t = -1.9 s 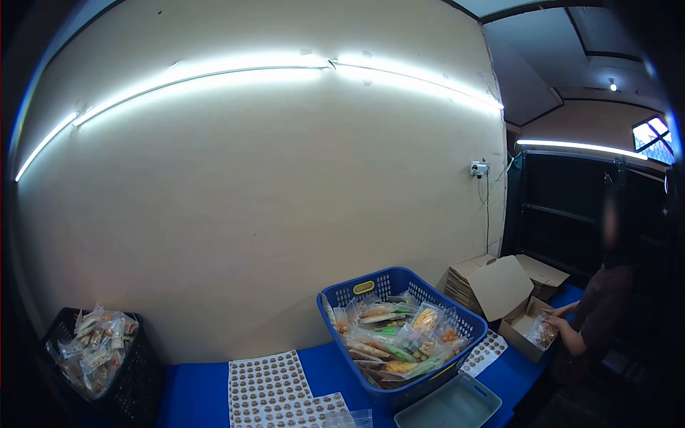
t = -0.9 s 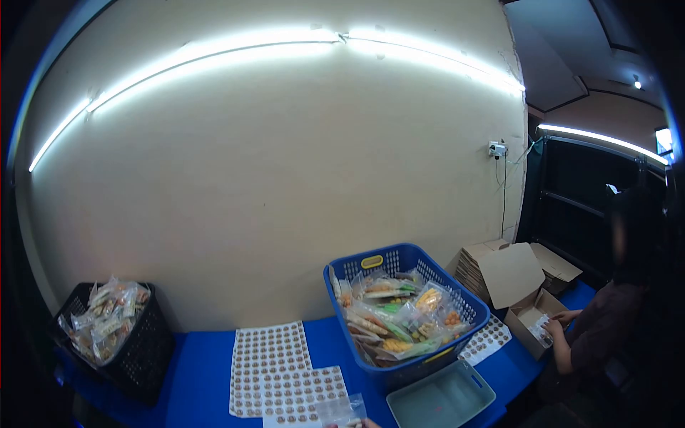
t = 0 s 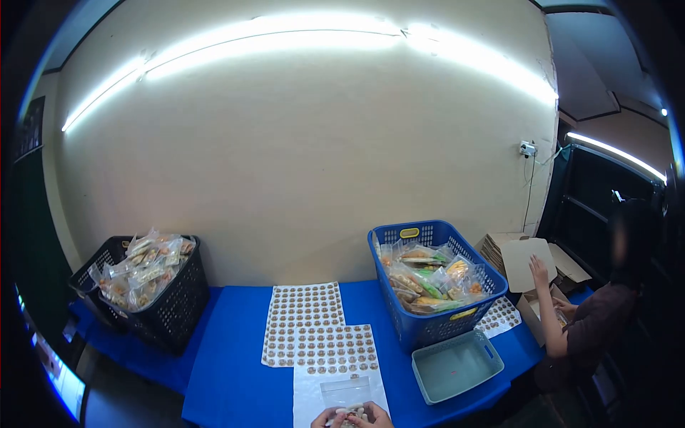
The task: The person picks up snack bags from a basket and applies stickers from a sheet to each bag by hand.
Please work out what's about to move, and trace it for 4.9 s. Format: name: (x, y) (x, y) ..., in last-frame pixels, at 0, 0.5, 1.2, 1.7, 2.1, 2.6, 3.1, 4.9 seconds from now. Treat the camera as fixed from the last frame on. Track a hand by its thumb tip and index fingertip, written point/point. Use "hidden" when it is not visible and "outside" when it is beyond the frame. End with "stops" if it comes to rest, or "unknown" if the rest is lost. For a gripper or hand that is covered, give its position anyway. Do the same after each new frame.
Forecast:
clear zip bag of white snacks: (348, 407) (338, 417) (358, 382) (320, 360) (380, 363) (385, 368) (339, 373) hidden
left hand: (340, 413)/(343, 411) (321, 406)/(330, 409) (353, 364)/(355, 370) (309, 341)/(313, 346) (375, 356)/(379, 357) (366, 343)/(371, 344) (343, 369)/(344, 363) unknown
right hand: (350, 418)/(358, 412) (359, 420)/(362, 403) (358, 366)/(356, 371) (364, 373)/(367, 377) (390, 358)/(392, 346) (406, 354)/(410, 354) (348, 364)/(350, 363) unknown

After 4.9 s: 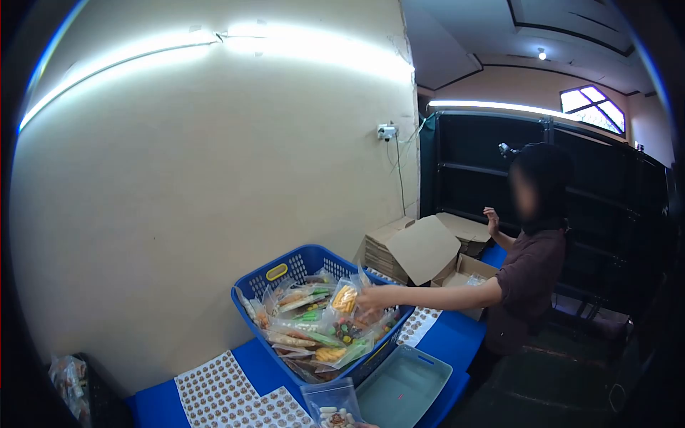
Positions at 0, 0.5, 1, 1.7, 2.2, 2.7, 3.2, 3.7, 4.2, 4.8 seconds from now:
clear zip bag of white snacks: hidden hidden (269, 368) (317, 353) stops

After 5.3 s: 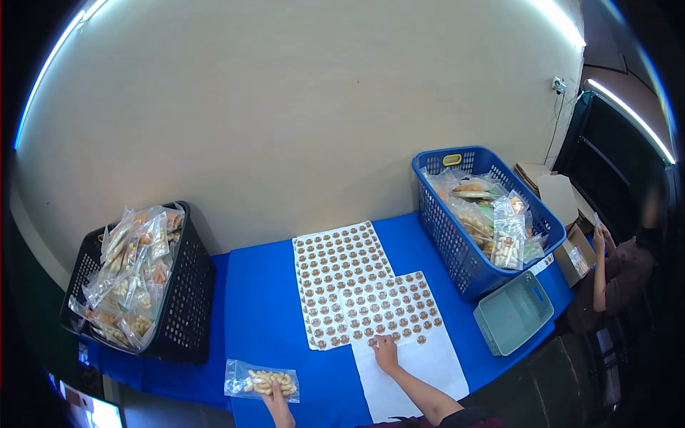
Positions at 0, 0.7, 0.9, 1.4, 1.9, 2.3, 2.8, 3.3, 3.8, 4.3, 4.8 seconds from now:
clear zip bag of tan snacks: (262, 382) (231, 383) (225, 400) (231, 407) (261, 386) (389, 334) (453, 334) (454, 334) (454, 340) (435, 346) (405, 361)
round brown sticker: (372, 342) (372, 342) (372, 342) (372, 344) (365, 347) (471, 347) (493, 341) (494, 342) (493, 347) (474, 356) (432, 377)
left hand: (276, 384)/(267, 376) (251, 396)/(237, 386) (244, 410)/(235, 403) (249, 419)/(232, 411) (284, 403)/(277, 395) (424, 357)/(412, 340) (489, 341)/(483, 334) (505, 345)/(495, 333) (500, 351)/(490, 340) (474, 359)/(466, 347) (437, 386)/(428, 370)
right hand: (374, 346)/(377, 338) (377, 347)/(377, 344) (377, 349)/(377, 344) (374, 349)/(375, 344) (374, 349)/(372, 347) (491, 345)/(485, 339) (514, 337)/(514, 324) (518, 338)/(521, 325) (519, 340)/(521, 329) (501, 351)/(504, 333) (453, 380)/(461, 369)

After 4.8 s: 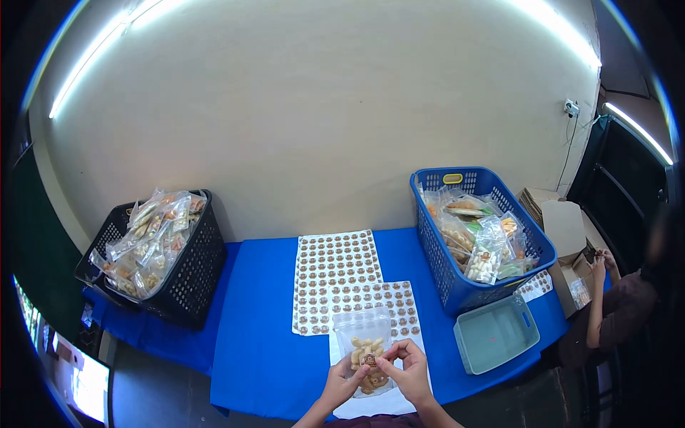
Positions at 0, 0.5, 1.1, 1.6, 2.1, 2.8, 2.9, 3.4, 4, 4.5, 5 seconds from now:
clear zip bag of tan snacks: (365, 352) (337, 373) (345, 380) (329, 374) (321, 369) (366, 357) (384, 352) (449, 323) (475, 319) (475, 323) (443, 330)
round brown sticker: (370, 361) (340, 381) (351, 384) (329, 377) (320, 378) (365, 363) (384, 359) (449, 330) (478, 325) (476, 329) (445, 335)
left hand: (368, 365)/(366, 351) (337, 386)/(340, 375) (345, 392)/(347, 379) (325, 373)/(329, 370) (318, 376)/(322, 367) (363, 361)/(365, 357) (380, 357)/(381, 352) (444, 333)/(439, 330) (476, 325)/(470, 322) (469, 329)/(465, 331) (441, 336)/(437, 331)
right hand: (380, 362)/(390, 353) (354, 384)/(372, 375) (355, 380)/(358, 375) (332, 381)/(336, 369) (325, 377)/(329, 365) (373, 363)/(373, 353) (392, 358)/(391, 348) (458, 331)/(455, 319) (485, 326)/(479, 315) (484, 323)/(481, 317) (449, 331)/(448, 327)

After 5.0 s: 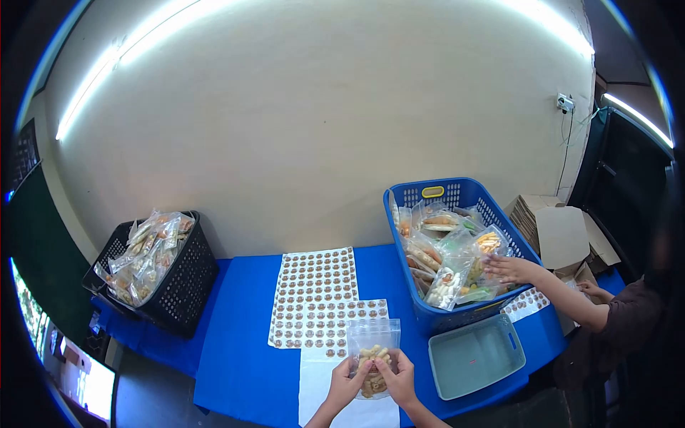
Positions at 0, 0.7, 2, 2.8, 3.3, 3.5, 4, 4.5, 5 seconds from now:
clear zip bag of tan snacks: (374, 358) (331, 386) (390, 365) (462, 347) (446, 339) (430, 341) (415, 326) (422, 318) (423, 328)
round brown sticker: (374, 364) (330, 390) (388, 372) hidden hidden hidden hidden hidden (423, 338)
left hand: (369, 364)/(370, 358) (325, 395)/(328, 385) (383, 366)/(388, 365) (455, 360)/(455, 351) (444, 364)/(442, 358) (426, 355)/(421, 351) (413, 344)/(407, 334) (417, 336)/(414, 325) (417, 341)/(414, 334)
right hand: (378, 361)/(380, 356) (330, 391)/(339, 383) (392, 373)/(397, 359) (475, 356)/(473, 351) (455, 353)/(456, 345) (435, 358)/(441, 341) (425, 340)/(425, 327) (430, 330)/(431, 326) (428, 342)/(431, 332)

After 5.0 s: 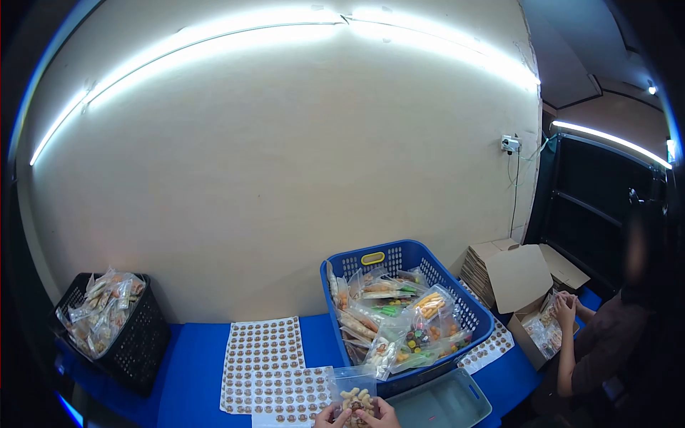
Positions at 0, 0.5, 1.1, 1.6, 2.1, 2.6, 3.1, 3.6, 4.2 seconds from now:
clear zip bag of tan snacks: (354, 399) (340, 417) outside outside outside outside outside outside (193, 417)
round brown sticker: (355, 408) (340, 426) hidden hidden hidden hidden hidden hidden hidden
left hand: (350, 411)/(348, 403) (322, 419)/(330, 414) outside outside (212, 425)/outside outside/(231, 424) outside outside (181, 398)/(188, 401)
right hand: (359, 413)/(362, 403) outside/(348, 421) outside outside outside outside outside outside outside

